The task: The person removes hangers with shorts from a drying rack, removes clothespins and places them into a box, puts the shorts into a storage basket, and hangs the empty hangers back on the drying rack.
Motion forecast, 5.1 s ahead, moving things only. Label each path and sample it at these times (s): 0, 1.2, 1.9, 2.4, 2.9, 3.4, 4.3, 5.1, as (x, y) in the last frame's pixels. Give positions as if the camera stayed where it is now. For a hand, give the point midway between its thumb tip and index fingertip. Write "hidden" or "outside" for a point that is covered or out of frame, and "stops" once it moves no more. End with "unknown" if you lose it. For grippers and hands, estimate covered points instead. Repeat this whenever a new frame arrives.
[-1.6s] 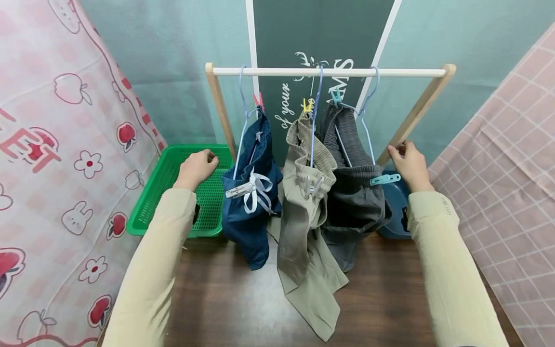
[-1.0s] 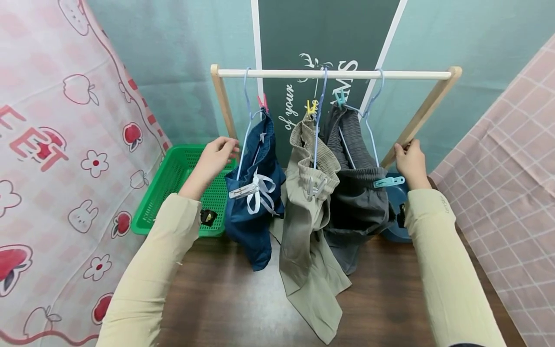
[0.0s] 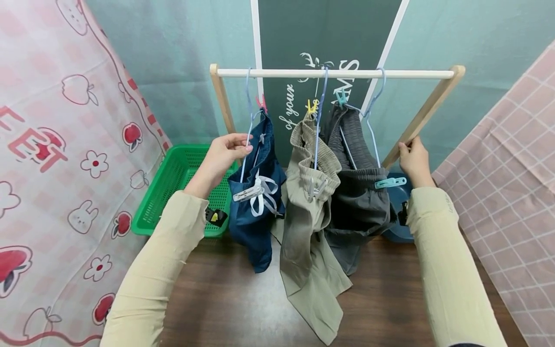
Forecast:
dark blue shorts with white drawstring: (257, 196) (246, 181) (229, 177) (208, 172) (190, 170) (180, 165) (168, 166) (192, 184)
light blue wire hanger: (251, 120) (221, 127) (170, 143) (121, 149) (89, 158) (78, 151) (108, 143) (160, 157)
red clothespin: (262, 102) (274, 95) (232, 100) (175, 94) (132, 93) (113, 85) (153, 91) (204, 128)
light gray clothespin: (245, 194) (189, 199) hidden hidden (115, 231) (112, 229) (118, 221) hidden
left hand: (255, 141) (213, 145) (161, 162) (119, 173) (94, 182) (87, 173) (110, 164) (150, 171)

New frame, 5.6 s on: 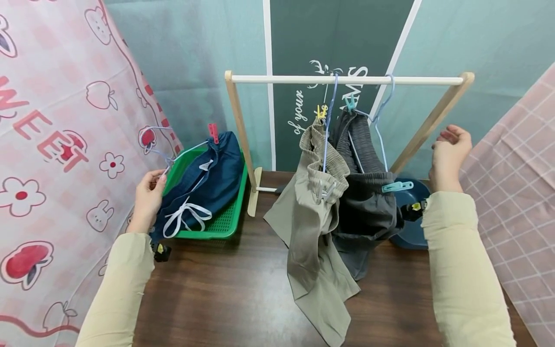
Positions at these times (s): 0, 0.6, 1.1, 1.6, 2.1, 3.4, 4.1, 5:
dark blue shorts with white drawstring: (202, 186) (200, 191) (199, 194) (203, 199) (202, 200) (207, 198) stops
light blue wire hanger: (171, 161) (155, 167) (153, 172) (167, 173) (178, 177) (188, 186) (191, 185) (191, 183)
red clothespin: (213, 133) (211, 141) (210, 149) (229, 163) (239, 175) (249, 194) stops
light gray clothespin: hidden hidden hidden (125, 223) (129, 219) (135, 206) stops
left hand: (166, 173) (149, 178) (146, 182) (162, 182) (173, 184) (183, 190) stops
right hand: (452, 134) (424, 107) (335, 139) (282, 177) (266, 198) (259, 187) stops

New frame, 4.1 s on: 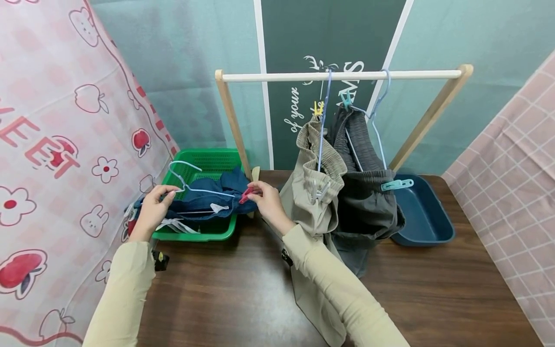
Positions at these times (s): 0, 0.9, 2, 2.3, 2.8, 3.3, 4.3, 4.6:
right hand: (251, 191) (254, 188) (256, 191) (258, 190) (262, 187) (254, 186) stops

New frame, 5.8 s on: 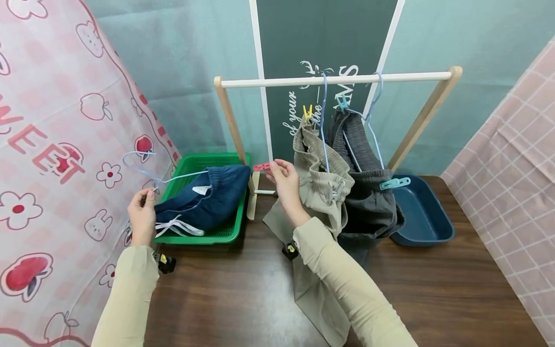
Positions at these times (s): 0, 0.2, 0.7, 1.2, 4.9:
light blue wire hanger: (160, 180) (151, 179) (148, 178) (162, 177) (181, 174)
red clothespin: (263, 167) (263, 164) (260, 157) (282, 128) hidden
left hand: (153, 190) (146, 191) (143, 189) (155, 188) (164, 195)
right hand: (277, 161) (279, 158) (277, 151) (305, 123) unknown

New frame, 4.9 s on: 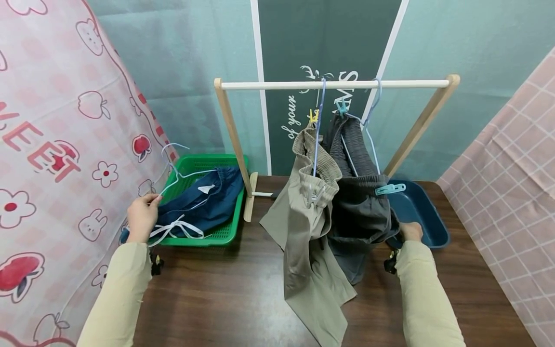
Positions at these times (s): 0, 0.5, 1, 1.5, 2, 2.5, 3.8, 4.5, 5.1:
light blue wire hanger: (179, 174) (172, 172) (170, 172) (171, 173) (172, 174) (182, 178) (197, 182) (184, 175) (200, 167)
light gray clothespin: hidden hidden hidden hidden hidden hidden (150, 228) (146, 212) (159, 201)
left hand: (160, 196) (156, 195) (154, 194) (155, 195) (157, 196) (164, 200) (146, 220) (147, 217) (155, 206)

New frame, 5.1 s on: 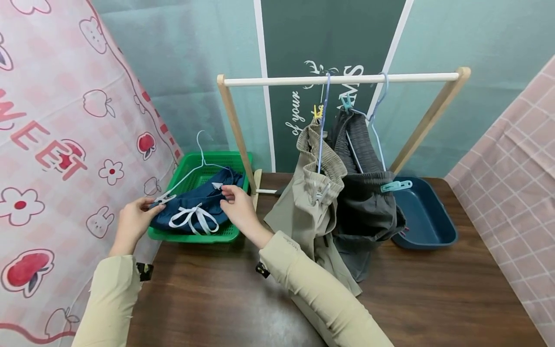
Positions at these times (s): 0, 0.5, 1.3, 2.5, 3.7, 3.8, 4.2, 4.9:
dark blue shorts with white drawstring: (197, 206) (198, 206) (206, 201) (206, 202) (208, 209) stops
light blue wire hanger: (204, 165) (212, 167) (219, 169) (227, 173) (209, 177) stops
light gray clothespin: (164, 199) (178, 203) (190, 210) (196, 216) (233, 134) (238, 127) (275, 103) (364, 94)
left hand: (160, 203) (174, 210) (184, 217) stops
right hand: (223, 194) (208, 200) (200, 210) (207, 212) (240, 142) (246, 136) (279, 113) (366, 102)

